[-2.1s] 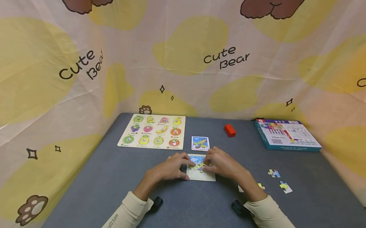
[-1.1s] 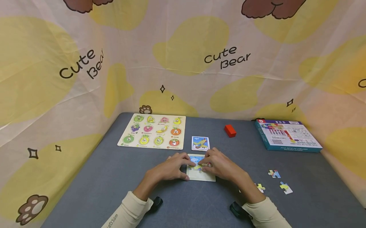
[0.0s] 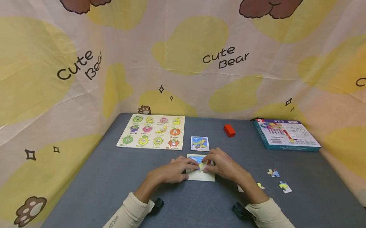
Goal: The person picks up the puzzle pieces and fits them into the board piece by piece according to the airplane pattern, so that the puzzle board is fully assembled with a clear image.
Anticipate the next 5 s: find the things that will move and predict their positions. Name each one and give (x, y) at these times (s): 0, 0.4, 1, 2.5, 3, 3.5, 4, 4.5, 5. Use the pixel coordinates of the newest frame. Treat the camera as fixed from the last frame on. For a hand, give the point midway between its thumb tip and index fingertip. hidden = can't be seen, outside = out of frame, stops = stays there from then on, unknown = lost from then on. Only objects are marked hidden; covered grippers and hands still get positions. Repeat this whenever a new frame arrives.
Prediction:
blue and yellow jigsaw piece: (274, 173) (274, 173) hidden (273, 173) (273, 173) (270, 169) (250, 167) (228, 165) (213, 166)
right hand: (201, 167) (215, 167) (246, 168) (273, 173) (274, 173) (271, 172) (249, 171) (227, 167) (214, 168)

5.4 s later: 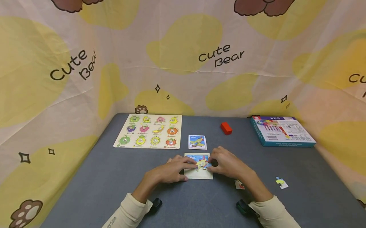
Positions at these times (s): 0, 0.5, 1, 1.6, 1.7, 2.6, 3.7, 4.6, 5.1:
right hand: (206, 167) (204, 168) (204, 167) (202, 168) (202, 168) (202, 166) (210, 167) (237, 187) (238, 189)

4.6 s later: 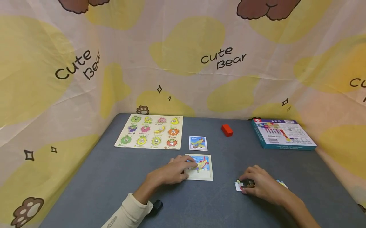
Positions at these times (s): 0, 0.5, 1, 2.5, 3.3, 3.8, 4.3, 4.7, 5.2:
white jigsaw piece with red mark: (240, 186) (240, 187) (239, 186) (201, 171) (191, 173) stops
right hand: (238, 188) (238, 191) (238, 190) (200, 173) (191, 174) stops

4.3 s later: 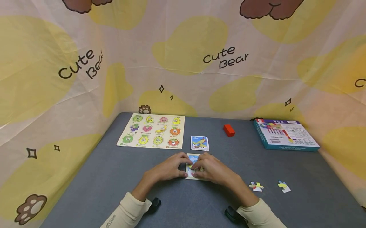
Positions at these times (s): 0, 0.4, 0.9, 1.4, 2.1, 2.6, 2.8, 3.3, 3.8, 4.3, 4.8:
white, red and yellow jigsaw piece: (256, 187) (256, 187) (256, 187) (256, 187) (256, 187) (257, 186) (257, 187) (257, 187) (257, 186) (249, 181) (231, 175)
right hand: (190, 174) (190, 173) (192, 172) (213, 174) (245, 183) (255, 190) (256, 191) (257, 191) (257, 191) (248, 186) (231, 179)

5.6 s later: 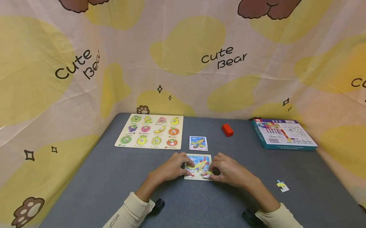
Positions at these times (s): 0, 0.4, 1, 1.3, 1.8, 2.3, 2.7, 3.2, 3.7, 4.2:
white, red and yellow jigsaw piece: (207, 174) (199, 172) (197, 172) (197, 173) stops
right hand: (207, 176) (201, 176) (199, 175) (199, 175) (196, 176) (196, 175) (200, 171) (200, 172) (204, 170) (231, 172)

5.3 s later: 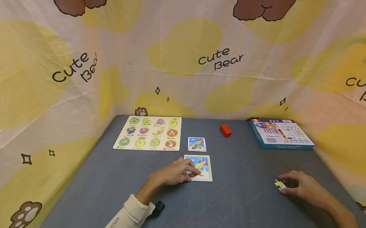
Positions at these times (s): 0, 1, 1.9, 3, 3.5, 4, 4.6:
white and yellow jigsaw piece with blue tab: (280, 185) (281, 187) (258, 179) (207, 173) stops
right hand: (277, 185) (282, 190) (258, 183) (209, 176) (206, 176) (203, 176) (203, 176)

